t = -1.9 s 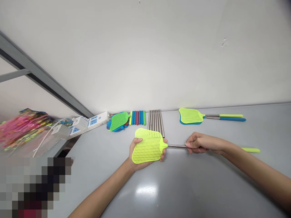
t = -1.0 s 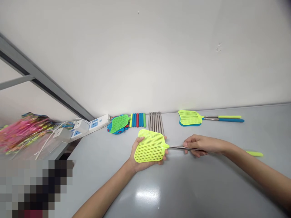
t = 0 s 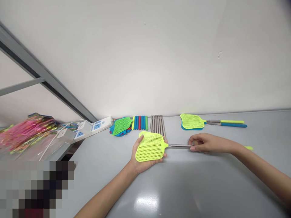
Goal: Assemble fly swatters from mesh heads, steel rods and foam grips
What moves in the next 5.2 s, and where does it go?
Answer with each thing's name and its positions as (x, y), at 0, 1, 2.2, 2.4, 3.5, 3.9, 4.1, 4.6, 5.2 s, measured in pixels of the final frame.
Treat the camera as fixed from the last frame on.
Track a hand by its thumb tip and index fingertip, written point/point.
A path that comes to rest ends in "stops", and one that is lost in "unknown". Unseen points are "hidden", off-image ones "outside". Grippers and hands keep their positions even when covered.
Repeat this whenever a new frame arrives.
neon yellow fly swatter with steel rod: (166, 145) (161, 147) (164, 150) (165, 150) (168, 156) stops
left hand: (145, 135)/(164, 137) (143, 138)/(161, 138) (144, 142)/(162, 140) (144, 143)/(163, 140) (145, 148)/(167, 143) (147, 149)/(169, 143) stops
right hand: (191, 149)/(193, 150) (184, 147)/(191, 155) (187, 150)/(195, 158) (188, 151)/(196, 160) (189, 156)/(197, 163) (188, 156)/(195, 163) (187, 156)/(195, 162) (187, 157)/(193, 161) (185, 157)/(192, 160)

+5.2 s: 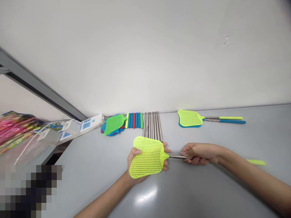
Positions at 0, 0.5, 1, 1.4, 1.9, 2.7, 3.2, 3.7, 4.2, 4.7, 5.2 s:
neon yellow fly swatter with steel rod: (166, 156) (164, 151) (167, 156) (167, 157) (169, 159) (169, 157) (168, 159) (161, 158) (151, 155) (152, 159) (150, 164)
left hand: (142, 151)/(166, 144) (142, 143)/(162, 141) (142, 152)/(165, 144) (144, 148)/(166, 145) (145, 146)/(168, 146) (140, 137)/(167, 147) (149, 142)/(167, 149) (150, 145)/(158, 148) (146, 142)/(148, 150) (151, 146)/(140, 159) (151, 150)/(139, 164)
right hand: (183, 158)/(190, 161) (178, 154)/(183, 159) (177, 155)/(185, 163) (177, 155)/(184, 168) (173, 161)/(176, 167) (173, 158)/(177, 166) (173, 161)/(177, 169) (175, 157)/(180, 167) (191, 153)/(187, 155) (201, 150)/(202, 154) (199, 153)/(206, 160)

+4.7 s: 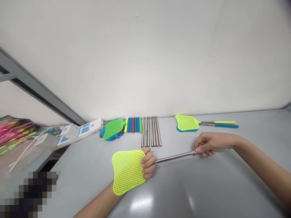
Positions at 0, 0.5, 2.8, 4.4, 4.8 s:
neon yellow fly swatter with steel rod: (151, 163) (149, 168) (150, 165) (147, 171) (142, 178)
left hand: (150, 150)/(140, 163) (150, 154)/(138, 168) (149, 149)/(139, 166) (156, 162)/(165, 156) (157, 167)/(169, 171)
right hand: (198, 153)/(199, 157) (196, 155)/(203, 163) unknown

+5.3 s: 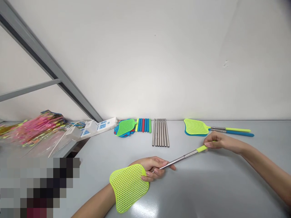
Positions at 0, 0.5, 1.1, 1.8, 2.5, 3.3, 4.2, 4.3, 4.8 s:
neon yellow fly swatter with steel rod: (151, 173) (152, 173) (148, 171) (141, 181) (143, 185) (141, 175) (141, 185) (141, 187) (142, 189)
left hand: (166, 164)/(176, 170) (168, 165)/(178, 171) (168, 160)/(166, 168) (171, 166)/(172, 173) (174, 170)/(175, 177) (171, 163)/(172, 173) (174, 172)/(165, 181) (175, 173)/(165, 183) (178, 177)/(167, 186)
right hand: (204, 145)/(211, 153) (201, 150)/(210, 160) (200, 151)/(202, 154) (194, 155)/(202, 162) (194, 158)/(201, 170) (195, 155)/(198, 167) (200, 167)/(204, 175) (201, 169)/(205, 177) (199, 171)/(210, 182)

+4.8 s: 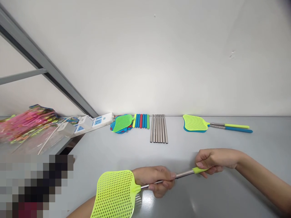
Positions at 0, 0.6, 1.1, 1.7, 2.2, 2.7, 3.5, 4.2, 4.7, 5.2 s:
neon yellow fly swatter with steel rod: (138, 188) (141, 177) (150, 171) (147, 180) (147, 178) (145, 155) (145, 140) stops
left hand: (176, 175)/(164, 185) (173, 166)/(167, 175) (171, 161)/(167, 170) (176, 169)/(166, 177) (175, 168)/(166, 175) (167, 152)/(167, 165) (154, 139)/(154, 148) (152, 139)/(149, 143) stops
right hand: (197, 169)/(208, 179) (193, 159)/(199, 167) (202, 156)/(205, 161) (199, 161)/(203, 169) (192, 161)/(199, 172) (190, 153)/(193, 164) (185, 149)/(186, 159) stops

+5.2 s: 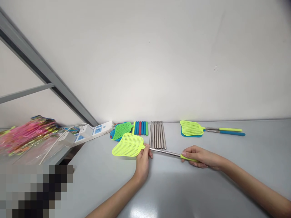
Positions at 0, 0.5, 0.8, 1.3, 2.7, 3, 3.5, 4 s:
neon yellow fly swatter with steel rod: (144, 147) (144, 145) (144, 146) (144, 145) (149, 131) (151, 133) stops
left hand: (150, 144)/(149, 149) (150, 144)/(151, 147) (150, 144)/(151, 148) (147, 143)/(150, 147) (139, 124)/(150, 130) (142, 128)/(153, 134) (144, 131)/(156, 135) (158, 136)/(161, 146)
right hand: (183, 153)/(184, 163) (184, 155)/(184, 163) (185, 156)/(184, 163) (184, 158)/(183, 163) (171, 160)/(169, 168) (172, 162)/(170, 169) (173, 162)/(171, 171) (174, 161)/(176, 174)

